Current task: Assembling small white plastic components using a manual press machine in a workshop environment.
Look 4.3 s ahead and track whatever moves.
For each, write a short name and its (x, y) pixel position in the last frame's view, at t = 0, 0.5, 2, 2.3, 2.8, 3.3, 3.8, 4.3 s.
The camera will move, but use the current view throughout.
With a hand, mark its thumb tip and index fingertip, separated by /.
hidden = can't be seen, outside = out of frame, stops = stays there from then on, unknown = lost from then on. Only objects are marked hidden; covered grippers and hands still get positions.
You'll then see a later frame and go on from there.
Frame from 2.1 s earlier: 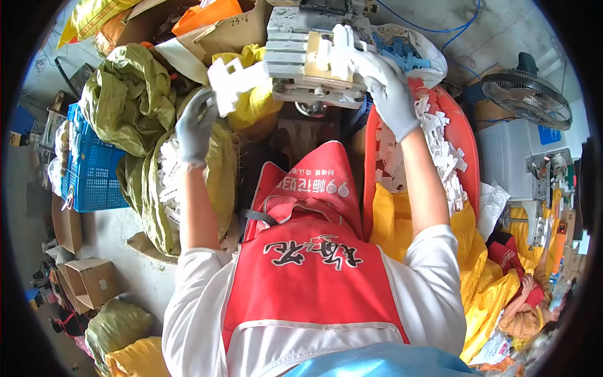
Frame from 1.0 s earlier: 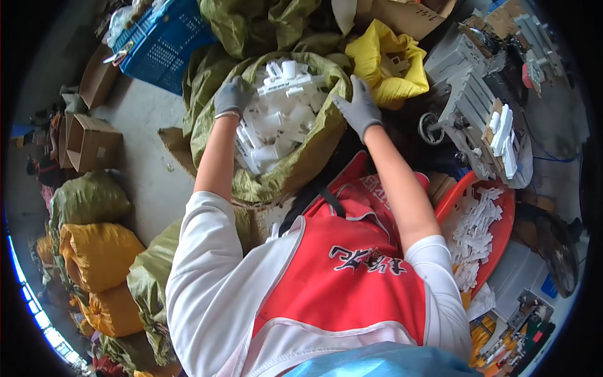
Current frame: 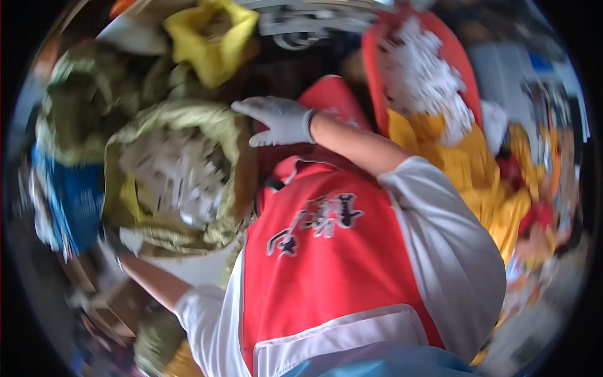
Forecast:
white plastic toy gun: outside outside outside (166, 75) (125, 184) hidden hidden hidden
white plastic toy gun: hidden hidden hidden hidden hidden (398, 99) (406, 98) (446, 65)
left hand: (103, 220)/(99, 219) (117, 224)/(111, 221) (195, 40)/(187, 29) (160, 122)/(153, 109) (135, 210)/(127, 209) (148, 177)/(140, 173) (241, 14)/outside outside
right hand: (255, 135)/(240, 102) (391, 88)/(396, 82) outside outside (388, 101)/(386, 92) (406, 102)/(408, 102) (415, 106)/(406, 103) (455, 86)/(445, 72)

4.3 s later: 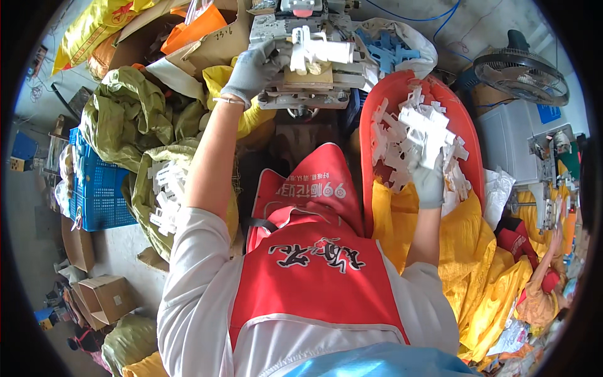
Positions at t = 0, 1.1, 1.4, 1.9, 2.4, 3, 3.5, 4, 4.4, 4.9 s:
white plastic toy gun: (428, 132) (345, 81) (313, 66) (313, 66) (313, 66) (316, 61) (219, 100) (174, 160) hidden hidden
white plastic toy gun: hidden hidden hidden hidden (401, 165) (413, 141) (312, 56) (313, 63) stops
left hand: (285, 59)/(285, 47) (152, 217)/(145, 212) (182, 184)/(183, 178) (198, 186)/(197, 180) (231, 126)/(230, 116) (289, 65)/(291, 51) (201, 125)/(195, 110) (164, 181)/(161, 175) (163, 199)/(157, 190) (198, 183)/(196, 175)
right hand: (440, 153)/(432, 140) (412, 151)/(411, 144) (390, 168)/(392, 158) (395, 162)/(401, 148) (402, 176)/(407, 163) (421, 160)/(413, 150) (347, 76)/(336, 55) (392, 117)/(394, 107) (373, 140)/(378, 128) (405, 159)/(411, 155)

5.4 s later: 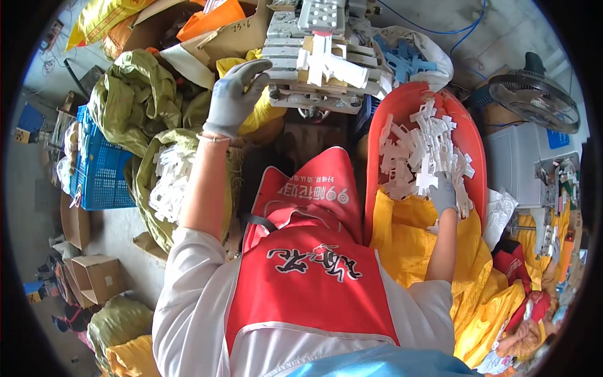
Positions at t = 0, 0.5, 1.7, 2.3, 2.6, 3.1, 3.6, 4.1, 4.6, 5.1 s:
white plastic toy gun: (426, 179) (414, 158) (329, 66) (329, 66) (329, 66) (329, 66) (329, 66) (332, 67) (283, 65) (202, 133)
white plastic toy gun: hidden hidden hidden hidden hidden hidden hidden (425, 159) (382, 69) (328, 66)
left hand: (264, 76)/(267, 62) (304, 67)/(304, 43) (162, 177)/(158, 171) (176, 180)/(175, 173) (178, 177)/(178, 171) (206, 161)/(206, 151) (244, 113)/(246, 104) (302, 69)/(303, 51) (257, 85)/(254, 67) (187, 158)/(184, 148)
right hand: (433, 188)/(437, 173) (422, 178)/(429, 165) (408, 142)/(408, 134) (373, 140)/(378, 138) (420, 163)/(425, 153) (387, 180)/(388, 167) (388, 183)/(389, 174) (423, 173)/(432, 160) (394, 98)/(399, 77) (368, 80)/(368, 57)

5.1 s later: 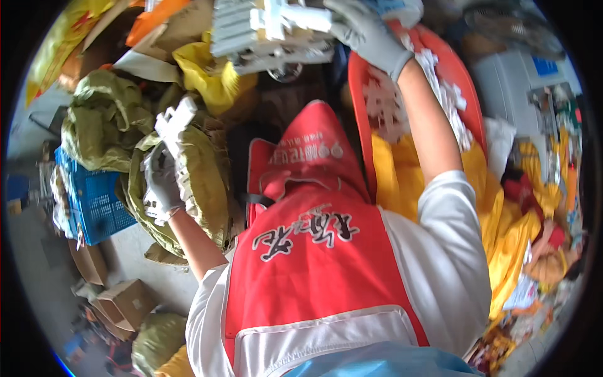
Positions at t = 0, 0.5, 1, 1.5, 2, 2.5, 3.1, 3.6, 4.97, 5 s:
white plastic toy gun: (287, 18) (291, 18) (291, 18) (291, 18) (291, 18) (291, 11) (176, 105) hidden hidden hidden
white plastic toy gun: hidden hidden hidden hidden (396, 93) (405, 88) (284, 14) stops
left hand: (168, 155)/(162, 146) (141, 198)/(137, 194) (157, 181)/(154, 175) (174, 154)/(174, 145) (209, 80)/(206, 67) (260, 27)/(261, 10) (169, 136)/(163, 126) (135, 197)/(129, 190) (217, 65)/(214, 52) (222, 56)/(219, 42)
right hand: (335, 24)/(330, 0) (378, 119)/(379, 105) (383, 103)/(385, 100) (391, 124)/(393, 114) (389, 109)/(396, 96) (412, 104)/(406, 88) (315, 24)/(298, 5) (431, 99)/(432, 93) (400, 113)/(397, 108) (406, 110)/(399, 106)

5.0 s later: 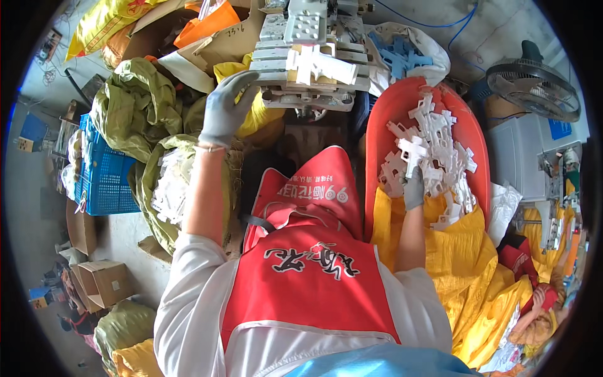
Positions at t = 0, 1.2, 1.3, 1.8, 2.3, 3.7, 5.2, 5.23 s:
white plastic toy gun: (317, 64) (242, 85) (234, 93) (206, 117) (242, 87) hidden hidden hidden
white plastic toy gun: (413, 152) (317, 53) (314, 53) (313, 65) (313, 65) (313, 65) (324, 56) (323, 52)
white plastic toy gun: hidden hidden hidden hidden hidden (410, 157) (423, 96) (418, 86)
left hand: (254, 87)/(254, 73) (228, 108)/(215, 88) (221, 116)/(209, 96) (201, 137)/(190, 125) (228, 97)/(220, 90) (311, 163)/(314, 153) (295, 61)/(296, 48) (291, 57)/(292, 46)
right hand: (416, 166)/(411, 161) (355, 72)/(342, 53) (354, 72)/(337, 52) (362, 88)/(361, 64) (426, 183)/(430, 174) (413, 158)/(419, 152) (431, 123)/(417, 107) (426, 114)/(413, 98)

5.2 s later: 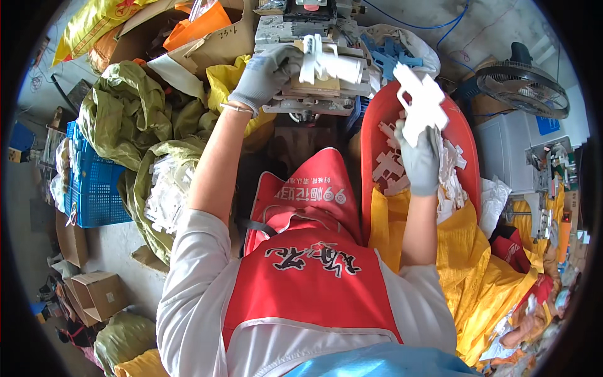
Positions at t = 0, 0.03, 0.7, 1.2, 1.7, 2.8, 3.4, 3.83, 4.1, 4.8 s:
white plastic toy gun: (325, 62) (323, 57) (196, 112) hidden hidden hidden hidden hidden hidden hidden
white plastic toy gun: (421, 102) (417, 92) (318, 70) (318, 70) (318, 70) (322, 70) (222, 92) (166, 145) hidden hidden
white plastic toy gun: hidden hidden hidden hidden (396, 150) (396, 151) (314, 60) (315, 65) stops
left hand: (296, 66)/(296, 53) (291, 62)/(292, 51) (183, 144)/(177, 131) (153, 192)/(147, 185) (284, 158)/(286, 146) (293, 72)/(298, 54) (205, 115)/(201, 104) (155, 173)/(152, 165) (135, 186)/(131, 181) (204, 167)/(203, 159)
right hand: (428, 128)/(414, 112) (423, 119)/(411, 103) (378, 97)/(380, 79) (389, 182)/(390, 179) (408, 162)/(412, 146) (410, 181)/(396, 159) (343, 79)/(336, 58) (372, 146)/(375, 130) (435, 189)/(442, 181) (411, 179)/(418, 163)

